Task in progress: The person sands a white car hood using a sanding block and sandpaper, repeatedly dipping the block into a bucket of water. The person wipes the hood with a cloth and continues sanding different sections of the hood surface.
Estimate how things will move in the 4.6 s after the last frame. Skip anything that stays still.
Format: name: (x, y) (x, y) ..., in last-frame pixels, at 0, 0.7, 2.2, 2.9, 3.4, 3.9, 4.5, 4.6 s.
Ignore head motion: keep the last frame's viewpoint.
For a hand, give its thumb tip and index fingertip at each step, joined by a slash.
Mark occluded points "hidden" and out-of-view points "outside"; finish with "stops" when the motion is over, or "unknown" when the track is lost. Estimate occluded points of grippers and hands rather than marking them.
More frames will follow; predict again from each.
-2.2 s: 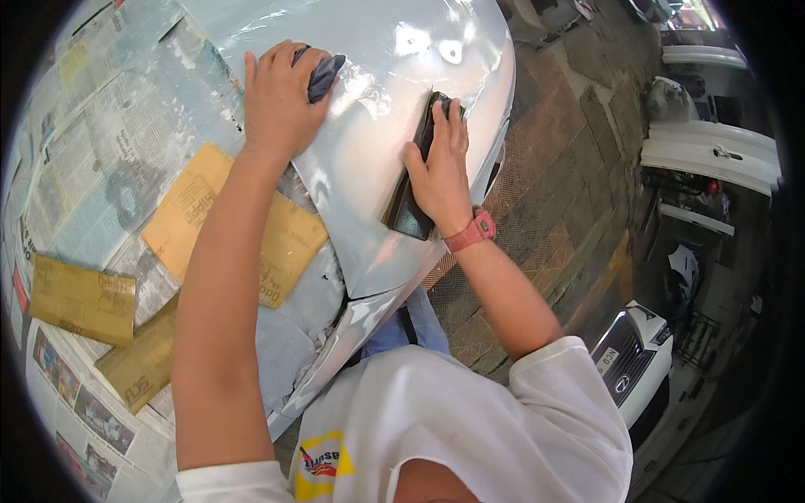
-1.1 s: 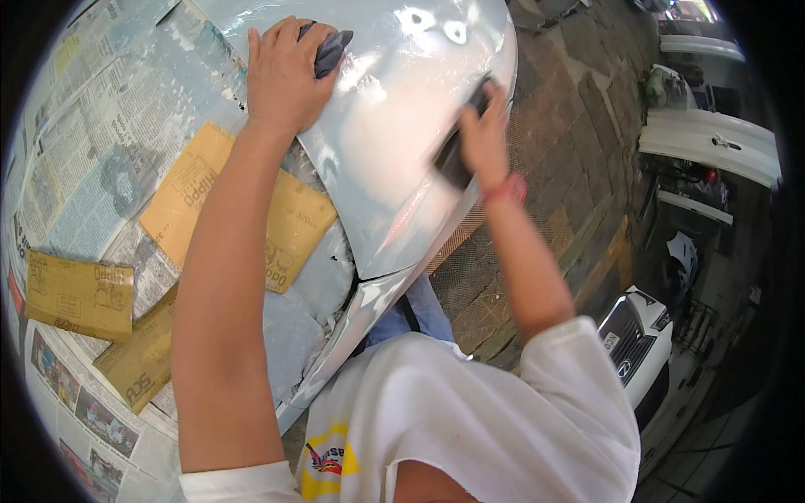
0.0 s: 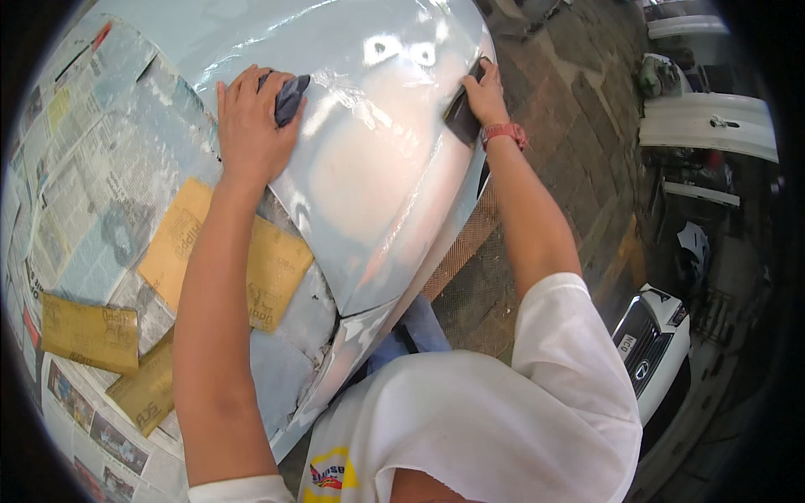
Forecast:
black sanding block with sandpaper: (469, 104) (373, 215) (416, 186) (455, 100) (441, 87) (453, 71) (419, 145) (410, 181)
dark blue cloth: (287, 97) (270, 93) (265, 101) (272, 98) (261, 103) (256, 108) stops
left hand: (298, 102)/(290, 81) (280, 94)/(268, 74) (277, 101)/(267, 81) (284, 97)/(274, 79) (274, 104)/(264, 83) (270, 109)/(263, 85) (267, 106)/(256, 83) (269, 104)/(255, 81)
right hand: (464, 77)/(481, 60) (357, 199)/(379, 151) (406, 171)/(428, 131) (454, 74)/(474, 58) (437, 66)/(457, 47) (451, 47)/(467, 34) (411, 126)/(433, 91) (386, 180)/(406, 129)

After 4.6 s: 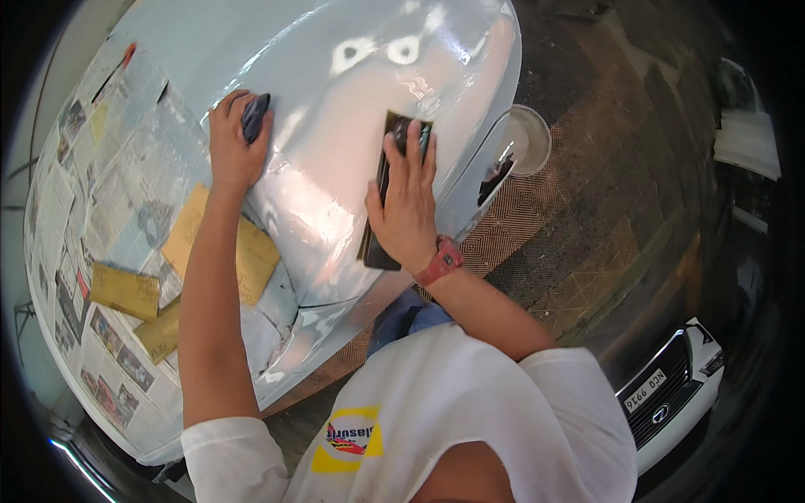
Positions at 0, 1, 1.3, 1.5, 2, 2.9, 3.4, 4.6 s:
black sanding block with sandpaper: (395, 191) (353, 192) (362, 253) (385, 219) (389, 218) (457, 139) (393, 216) (412, 150)
dark blue cloth: (253, 117) (404, 203) (462, 170) (507, 170) (465, 174) (503, 179) (573, 341) (518, 147)
left hand: (268, 114)/(254, 95) (395, 197)/(371, 152) (371, 259)/(382, 228) (382, 228)/(398, 196) (380, 236)/(396, 208) (447, 154)/(462, 124) (388, 221)/(410, 190) (410, 174)/(418, 138)
right hand: (373, 187)/(394, 138) (403, 145)/(388, 152) (473, 121)/(463, 142) (510, 143)/(507, 146) (461, 154)/(475, 144) (506, 162)/(519, 151) (580, 331)/(580, 332) (519, 153)/(521, 140)

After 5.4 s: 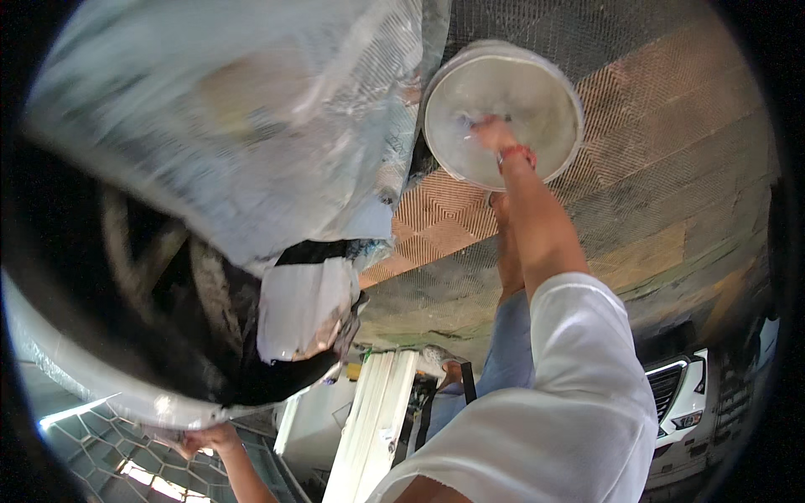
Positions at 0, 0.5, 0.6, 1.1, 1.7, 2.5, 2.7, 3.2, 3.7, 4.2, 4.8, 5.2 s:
black sanding block with sandpaper: (170, 435) (177, 406) (174, 409) (167, 424) (163, 425) (163, 425) (163, 425) (163, 425) (163, 425) (163, 425) (87, 425) hidden
dark blue cloth: (468, 126) (669, 299) (743, 311) (48, 306) (37, 264) hidden hidden hidden hidden (277, 403) (260, 407) hidden
left hand: (188, 431)/(164, 432) (198, 394)/(179, 391) (199, 395)/(178, 391) (182, 414)/(141, 411) (226, 395)/(194, 394) (249, 398)/(202, 396) (249, 394)/(209, 395) (237, 393)/(205, 390) (245, 460)/(227, 362) (271, 441)/(257, 419) (253, 443)/(244, 416) (73, 399)/(97, 363)

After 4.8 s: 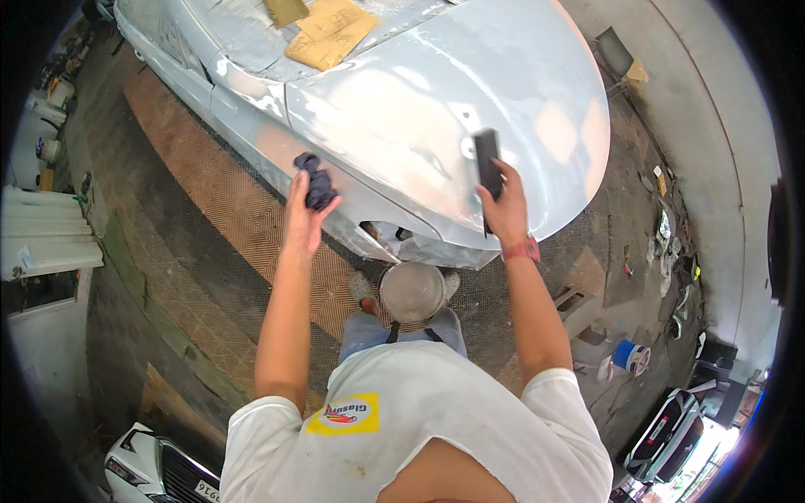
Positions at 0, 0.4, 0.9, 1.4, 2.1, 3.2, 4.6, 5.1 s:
black sanding block with sandpaper: (489, 176) (565, 249) (514, 115) (512, 112) (509, 107) (533, 104) stops
dark blue cloth: (316, 184) (530, 130) stops
left hand: (299, 173)/(315, 167) (489, 151)/(452, 123) (482, 210)/(471, 176) (368, 119)/(335, 97) (396, 134)/(352, 119) (334, 393)/(334, 404) (393, 416)/(395, 423) (350, 418)/(350, 426)
right hand: (481, 189)/(496, 161) (567, 240)/(581, 236) (503, 125)/(509, 103) (504, 122)/(511, 101) (500, 120)/(506, 100) (387, 179)/(383, 129) (393, 202)/(381, 156) (320, 155)/(309, 110)

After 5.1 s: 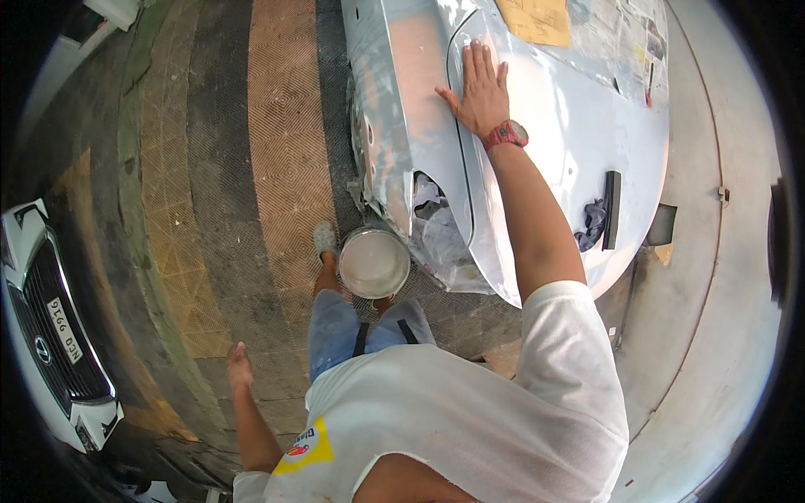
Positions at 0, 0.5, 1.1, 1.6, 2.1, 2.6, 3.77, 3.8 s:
black sanding block with sandpaper: (611, 210) (611, 210) (608, 197) (511, 139) (492, 156) (482, 92) (482, 89) (476, 81)
left hand: (240, 342)/(232, 348) (262, 351)/(252, 354) (277, 361)/(265, 361) (292, 297)/(277, 284) (436, 140)/(408, 103) (446, 142)/(412, 105) (455, 147)/(422, 109) (455, 147)/(422, 109)
right hand: (438, 86)/(468, 46) (453, 174)/(482, 129) (600, 199)/(610, 198) (491, 150)/(502, 126) (473, 162)/(483, 129) (465, 92)/(475, 62) (473, 105)/(471, 67) (469, 87)/(469, 51)

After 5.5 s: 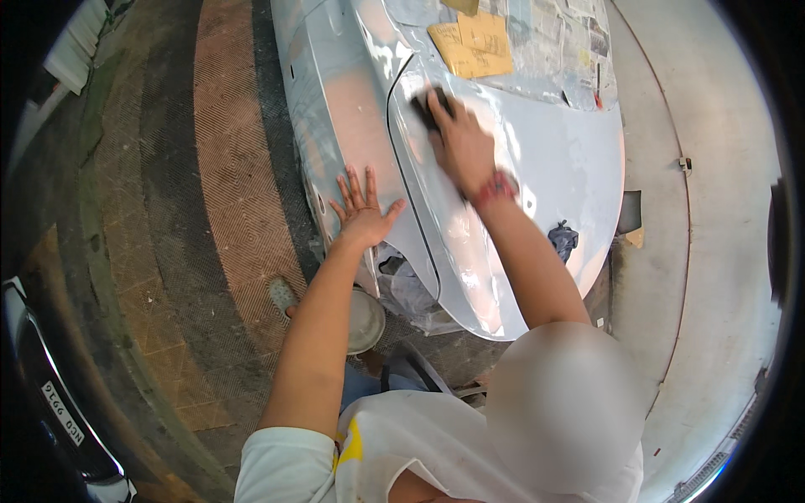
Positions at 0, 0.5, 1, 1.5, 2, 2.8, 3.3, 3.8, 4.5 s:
black sanding block with sandpaper: (449, 132) (447, 105) (437, 111) (448, 149) (448, 165) (460, 249) (466, 251) (457, 257) (415, 180)
dark blue cloth: (562, 240) (562, 240) (562, 240) (562, 240) (562, 240) (562, 240) (562, 240) (555, 226) (546, 137)
right hand: (435, 145)/(429, 103) (435, 116)/(430, 78) (436, 120)/(426, 85) (439, 163)/(436, 123) (430, 164)/(425, 127) (447, 279)/(463, 244) (498, 264)/(526, 234) (536, 231)/(542, 217) (526, 135)/(535, 114)

